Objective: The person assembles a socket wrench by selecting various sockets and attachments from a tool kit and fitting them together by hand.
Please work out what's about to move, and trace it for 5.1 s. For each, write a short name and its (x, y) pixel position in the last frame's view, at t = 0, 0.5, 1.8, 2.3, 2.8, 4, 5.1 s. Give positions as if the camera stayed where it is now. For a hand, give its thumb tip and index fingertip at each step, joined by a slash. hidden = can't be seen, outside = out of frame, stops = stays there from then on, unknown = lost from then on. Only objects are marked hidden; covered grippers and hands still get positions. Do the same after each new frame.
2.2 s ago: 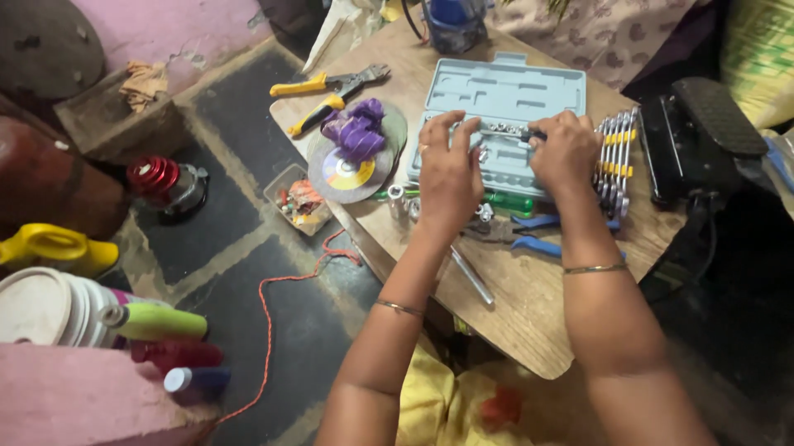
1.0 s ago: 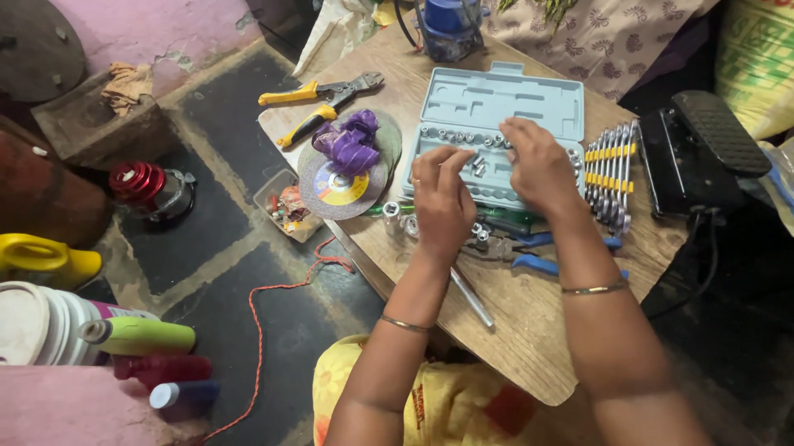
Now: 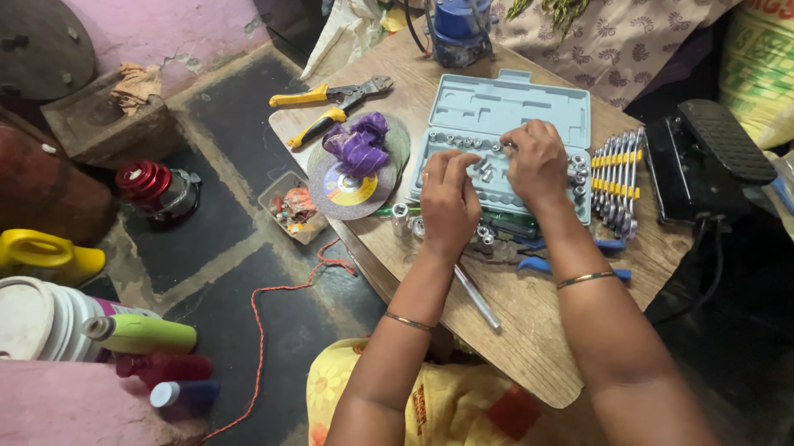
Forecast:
silver socket extension bar: (506, 146) hidden (507, 149) (511, 147) (528, 135) hidden (537, 164)
left hand: (464, 178)/(475, 158) (463, 178)/(474, 157) (480, 170)/(484, 149) (480, 171)/(481, 152) (479, 170)/(479, 152) (537, 230)/(523, 225) (511, 186)/(496, 186)
right hand: (508, 150)/(504, 142) (528, 137)/(519, 136) (501, 149)/(501, 141) (504, 149)/(507, 141) (523, 135)/(527, 128) (540, 168)/(543, 158) (531, 156)/(544, 151)

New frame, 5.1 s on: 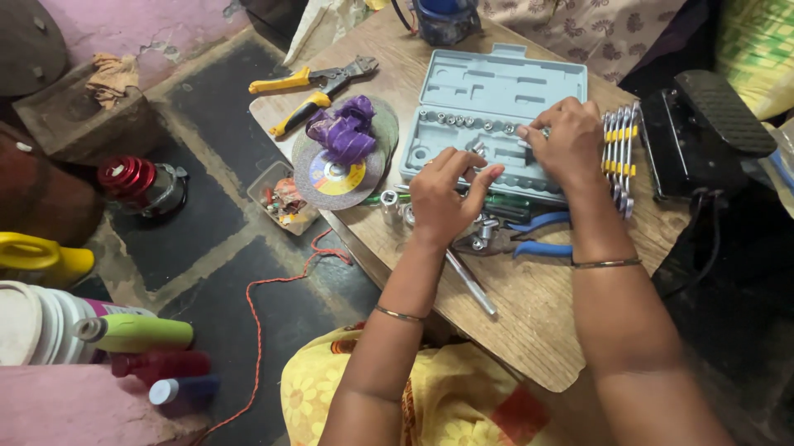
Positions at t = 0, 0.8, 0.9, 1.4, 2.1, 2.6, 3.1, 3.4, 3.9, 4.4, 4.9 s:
silver socket extension bar: (526, 141) (497, 156) (491, 161) (538, 133) (537, 149) (539, 150) (541, 151) (541, 151) (539, 145) (550, 124) (532, 125)
left hand: (498, 166)/(483, 166) (505, 173)/(488, 140) (504, 171)/(492, 141) (512, 196)/(501, 195) (523, 191)/(495, 196) (478, 158)/(478, 157) (473, 157)/(477, 156) (473, 158)/(477, 158) (474, 156)/(480, 156) (484, 159)/(479, 159) (656, 275)/(623, 225)
right hand: (520, 133)/(534, 128) (501, 148)/(502, 153) (495, 155)/(493, 158) (529, 130)/(531, 118) (544, 141)/(548, 138) (504, 173)/(504, 171) (479, 233)/(472, 211) (478, 228)/(485, 210) (536, 153)/(541, 140) (541, 132)/(532, 121) (551, 107)/(541, 105)

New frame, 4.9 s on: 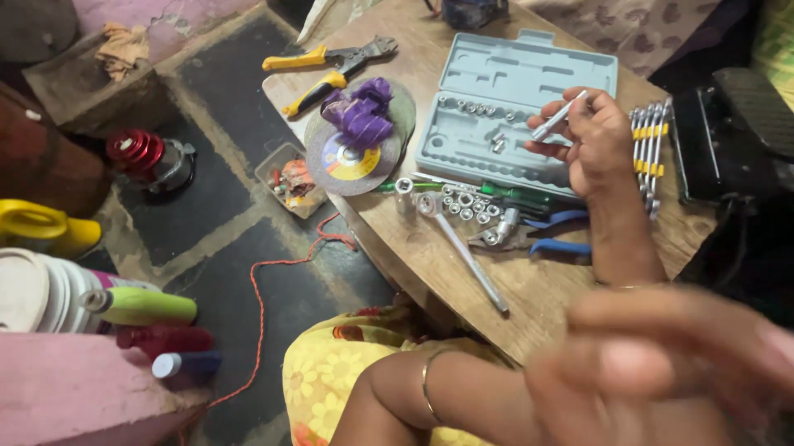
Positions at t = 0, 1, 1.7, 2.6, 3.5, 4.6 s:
silver socket extension bar: (558, 115) (540, 112) hidden (586, 132) (514, 132) (534, 146)
left hand: (682, 273)/(654, 219) (662, 186)/(659, 135) (481, 131)/(479, 119) (486, 136)/(489, 125) (521, 155)/(508, 125) (495, 135)/(493, 121)
right hand: (577, 98)/(567, 96) (538, 130)/(532, 114) (514, 166)/(508, 145) (572, 140)/(587, 129) (523, 130)/(524, 125) (532, 159)/(527, 143)

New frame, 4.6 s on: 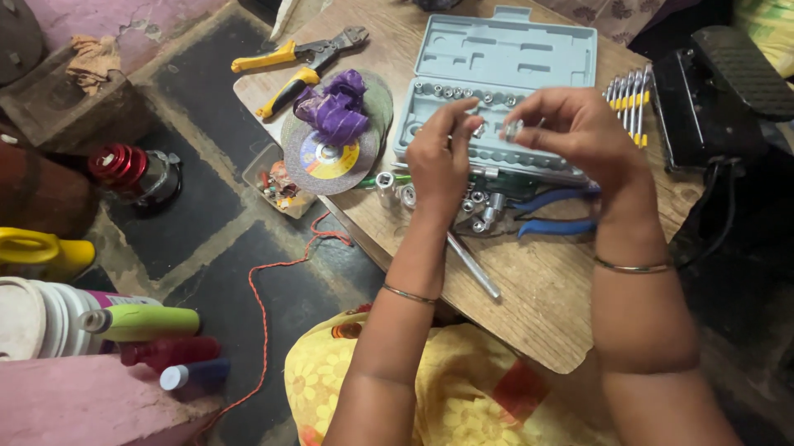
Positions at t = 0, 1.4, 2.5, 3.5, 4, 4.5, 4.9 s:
silver socket extension bar: (512, 129) hidden (508, 130) (584, 113) stops
chrome socket: hidden hidden (499, 134) (491, 131) (486, 135) stops
left hand: (475, 118)/(471, 104) (507, 129)/(499, 131) (506, 143)/(507, 113) (494, 138)/(490, 117) (492, 144)/(485, 124) stops
right hand: (514, 140)/(508, 124) (578, 110)/(586, 104) (518, 122)/(517, 105) (579, 121)/(580, 108) (578, 118)/(575, 104) (576, 118)/(571, 104) (571, 118)/(572, 107)

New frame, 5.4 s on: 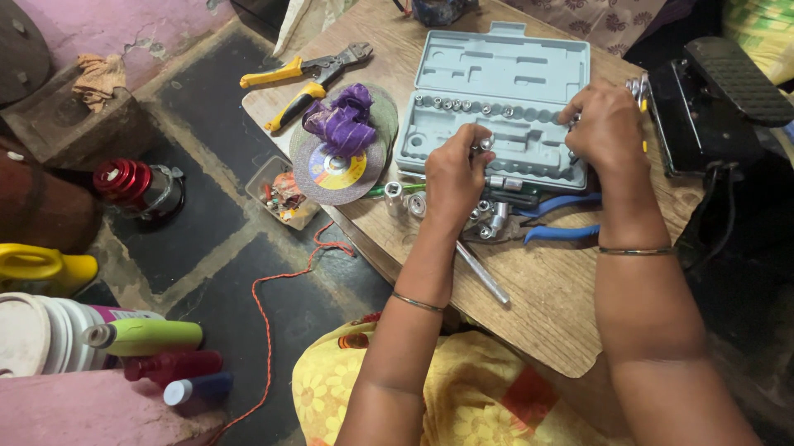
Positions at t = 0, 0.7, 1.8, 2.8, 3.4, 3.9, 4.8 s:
silver socket extension bar: hidden hidden (507, 121) (514, 127) (509, 131) (507, 133) (509, 172)
left hand: (491, 152)/(484, 134) (492, 150)/(484, 132) (501, 145)/(488, 124) (495, 141)/(487, 122) (496, 141)/(480, 134) (494, 139)/(483, 132) (449, 121)/(460, 119)
right hand: (578, 133)/(561, 122) (579, 126)/(564, 121) (525, 104)/(500, 121) (512, 136)/(500, 120) (500, 146)/(497, 125) (502, 145)/(499, 126) (486, 206)/(482, 183)

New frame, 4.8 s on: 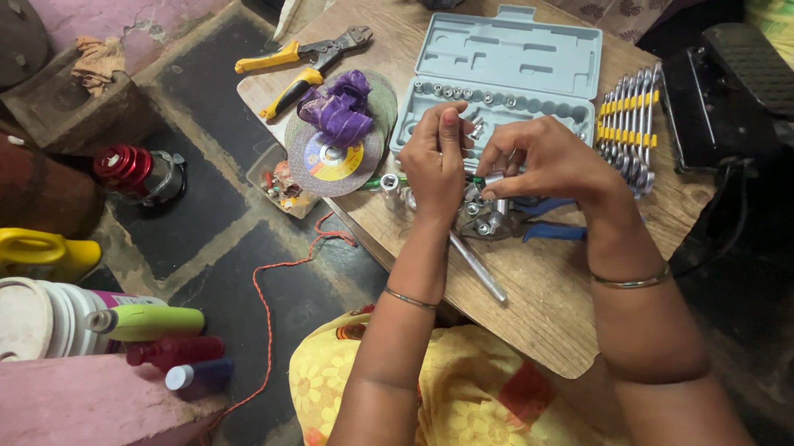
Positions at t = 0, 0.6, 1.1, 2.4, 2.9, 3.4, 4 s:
silver socket extension bar: (512, 162) (520, 124) (525, 97) (495, 109) (504, 103) (514, 97) (502, 117)
small chrome socket: (510, 100) (510, 100) (510, 100) (485, 113) (466, 115) (463, 117) (478, 124)
left hand: (450, 108)/(463, 106) (451, 109)/(462, 105) (430, 111)/(423, 88) (485, 133)/(478, 103) (467, 119)/(463, 106) (467, 121)/(464, 111) (469, 125)/(473, 124)
right hand: (487, 197)/(484, 173) (480, 210)/(481, 173) (526, 99)/(516, 92) (494, 109)/(501, 92) (488, 120)/(470, 91) (503, 111)/(504, 85) (497, 127)/(494, 107)

